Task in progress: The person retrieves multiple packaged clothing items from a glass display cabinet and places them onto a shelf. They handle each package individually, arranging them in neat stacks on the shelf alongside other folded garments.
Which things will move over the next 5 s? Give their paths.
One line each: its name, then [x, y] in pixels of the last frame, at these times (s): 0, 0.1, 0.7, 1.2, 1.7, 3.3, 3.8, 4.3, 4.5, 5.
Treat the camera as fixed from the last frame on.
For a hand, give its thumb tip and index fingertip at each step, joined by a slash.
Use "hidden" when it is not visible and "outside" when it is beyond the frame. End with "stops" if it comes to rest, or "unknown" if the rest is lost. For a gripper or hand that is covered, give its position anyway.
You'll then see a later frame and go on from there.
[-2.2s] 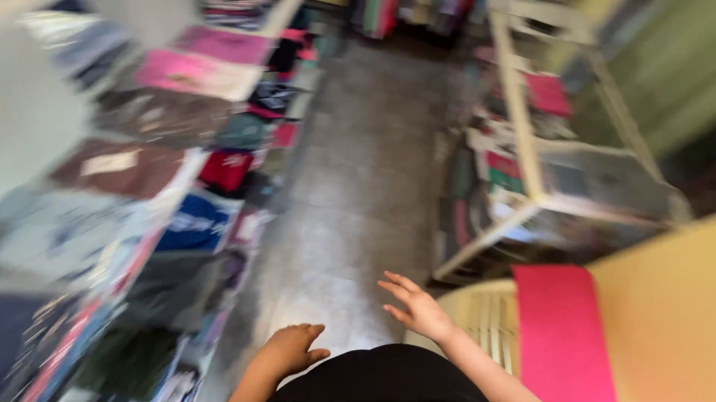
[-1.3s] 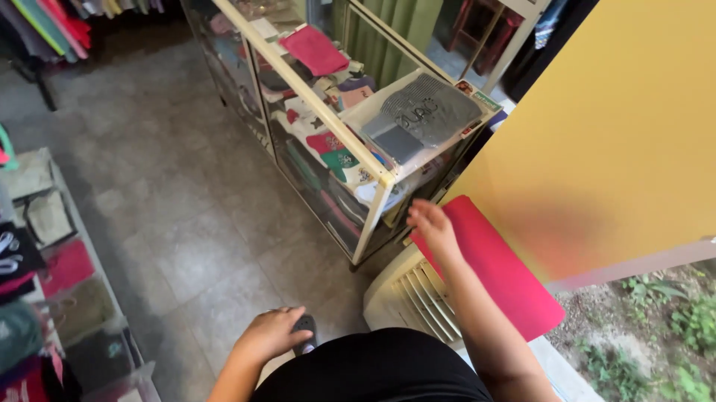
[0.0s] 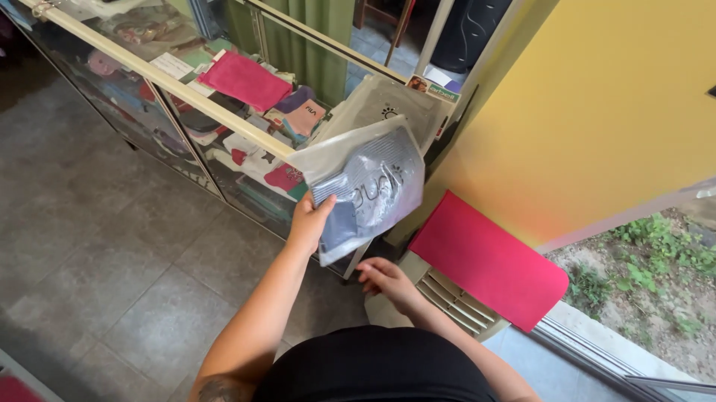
bagged gray striped garment: [367, 190] [365, 193] [338, 251] [322, 226] [329, 272] outside outside outside outside outside
left hand: [337, 195]/[332, 194] [342, 200]/[335, 198] [321, 269]/[321, 259] [242, 303]/[189, 282] [231, 397]/[196, 385] outside outside unknown
right hand: [364, 266]/[359, 266] [384, 256]/[380, 254] [387, 225]/[394, 217] [401, 195]/[422, 165] [414, 220]/[425, 171] outside outside outside outside outside

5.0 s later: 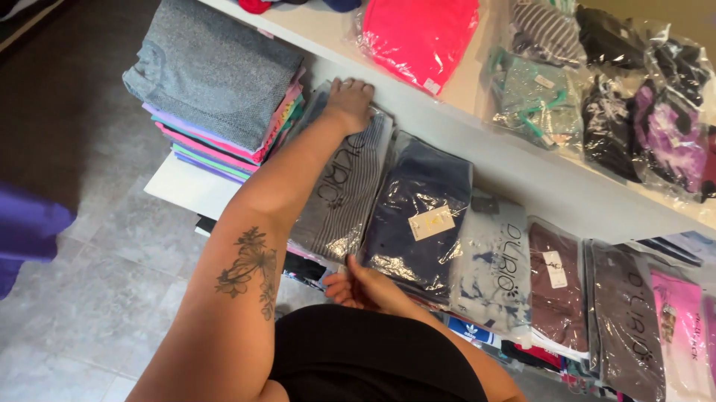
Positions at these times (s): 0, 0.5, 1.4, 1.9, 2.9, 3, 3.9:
bagged gray striped garment: [341, 184] [327, 168] [323, 170] [323, 173] [324, 176] [324, 175] [326, 154]
left hand: [374, 110]/[371, 90] [360, 224]/[341, 179] [358, 233]/[337, 186] [356, 234]/[336, 187] [348, 227]/[335, 185] [348, 232]/[340, 194] [320, 358]/[347, 349]
right hand: [352, 255]/[327, 281] [336, 139]/[331, 110] [310, 152]/[318, 114] [308, 153]/[316, 114] [309, 148]/[318, 111] [319, 140]/[331, 102] outside

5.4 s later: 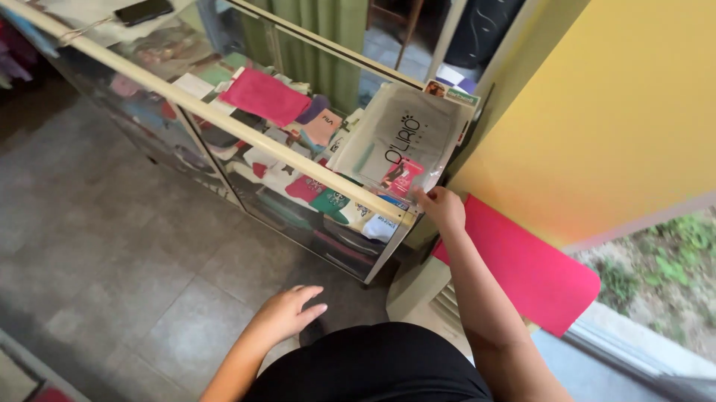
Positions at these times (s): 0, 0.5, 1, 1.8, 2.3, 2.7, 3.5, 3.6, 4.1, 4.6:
bagged light gray garment with pink label: [401, 140] [401, 143] [384, 186] [382, 153] [332, 172] [254, 217] [300, 378] outside outside outside
left hand: [323, 308]/[321, 289] [359, 195]/[369, 203] [350, 187]/[345, 186] [315, 169]/[300, 133] [250, 187]/[229, 170] [149, 244]/[110, 227] outside outside outside unknown
right hand: [415, 185]/[428, 208] [412, 195]/[410, 202] [430, 169]/[438, 154] [481, 141]/[492, 105] [440, 142]/[443, 131] [354, 135]/[354, 127] [282, 227]/[275, 220] [271, 269]/[260, 268] outside outside

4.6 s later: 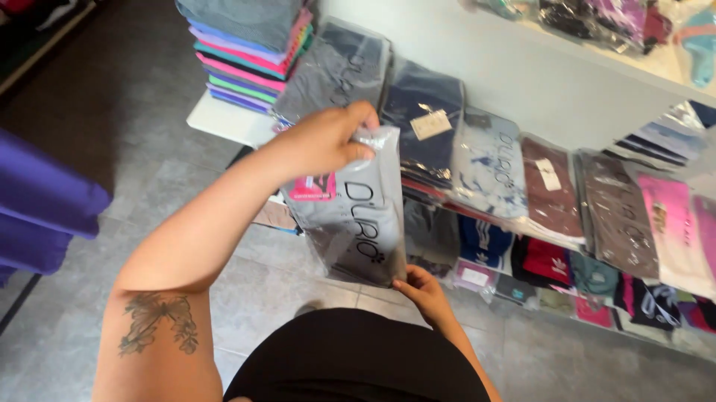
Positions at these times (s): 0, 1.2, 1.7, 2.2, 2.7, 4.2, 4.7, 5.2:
bagged light gray garment with pink label: [352, 207] [354, 92] [337, 91] [338, 98] [341, 98] [345, 88] stops
left hand: [368, 162]/[370, 135] [377, 40]/[376, 16] [375, 119]/[350, 90] [364, 133]/[344, 96] [364, 135]/[344, 102] [299, 141]/[307, 112] [303, 197]/[294, 200] [393, 233]/[373, 223]
right hand: [392, 284]/[395, 271] [370, 145]/[363, 189] [338, 57]/[338, 33] [322, 60]/[339, 36] [321, 67]/[338, 40] [347, 123]/[350, 98] [382, 181]/[388, 201] [494, 340]/[489, 374]

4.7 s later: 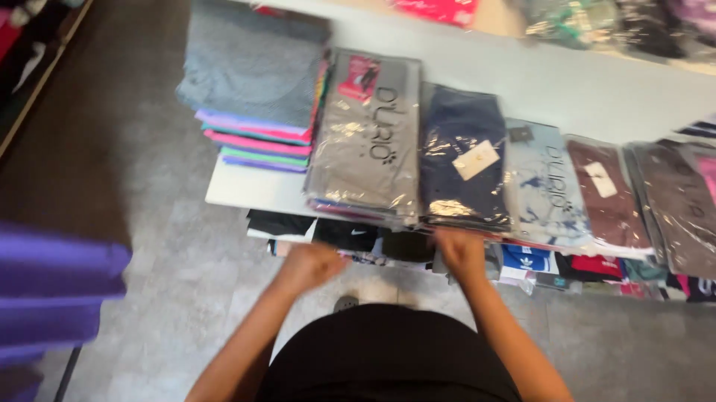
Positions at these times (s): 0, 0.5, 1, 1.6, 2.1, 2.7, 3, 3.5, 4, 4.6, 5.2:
left hand: [347, 265]/[338, 268] [450, 286]/[426, 278] outside outside outside outside outside outside outside outside outside
right hand: [431, 233]/[440, 253] [585, 396]/outside outside outside outside outside outside outside outside outside outside

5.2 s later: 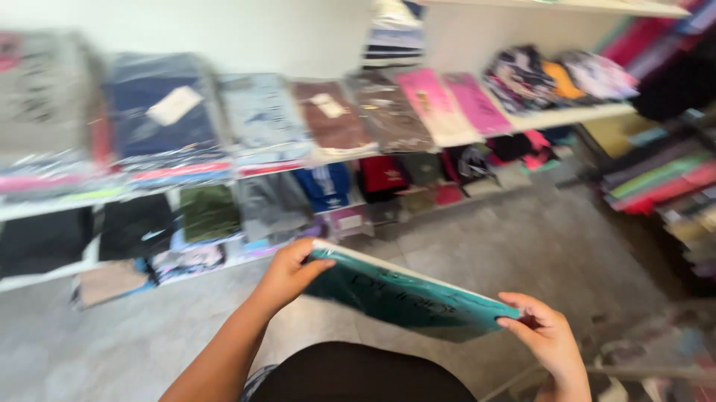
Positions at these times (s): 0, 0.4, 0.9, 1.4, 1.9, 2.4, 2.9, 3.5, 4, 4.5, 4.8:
bagged teal garment: [405, 295] [228, 273] [5, 197] [25, 126] [36, 106] outside [10, 92] [14, 95] [18, 97] [16, 96] outside
left hand: [332, 262]/[332, 256] [139, 245]/[142, 230] outside [55, 46]/[38, 40] [80, 49]/[65, 31] [55, 58]/[67, 40] [78, 70]/[79, 46] [83, 76]/[83, 48] [89, 81]/[86, 52] [76, 67]/[80, 45] [12, 10]/outside
right hand: [501, 324]/[503, 299] [361, 282]/[359, 274] [177, 265]/[175, 255] [102, 194]/[110, 202] [109, 165]/[146, 206] outside [10, 184]/outside [14, 186]/outside [7, 183]/outside [17, 189]/outside outside

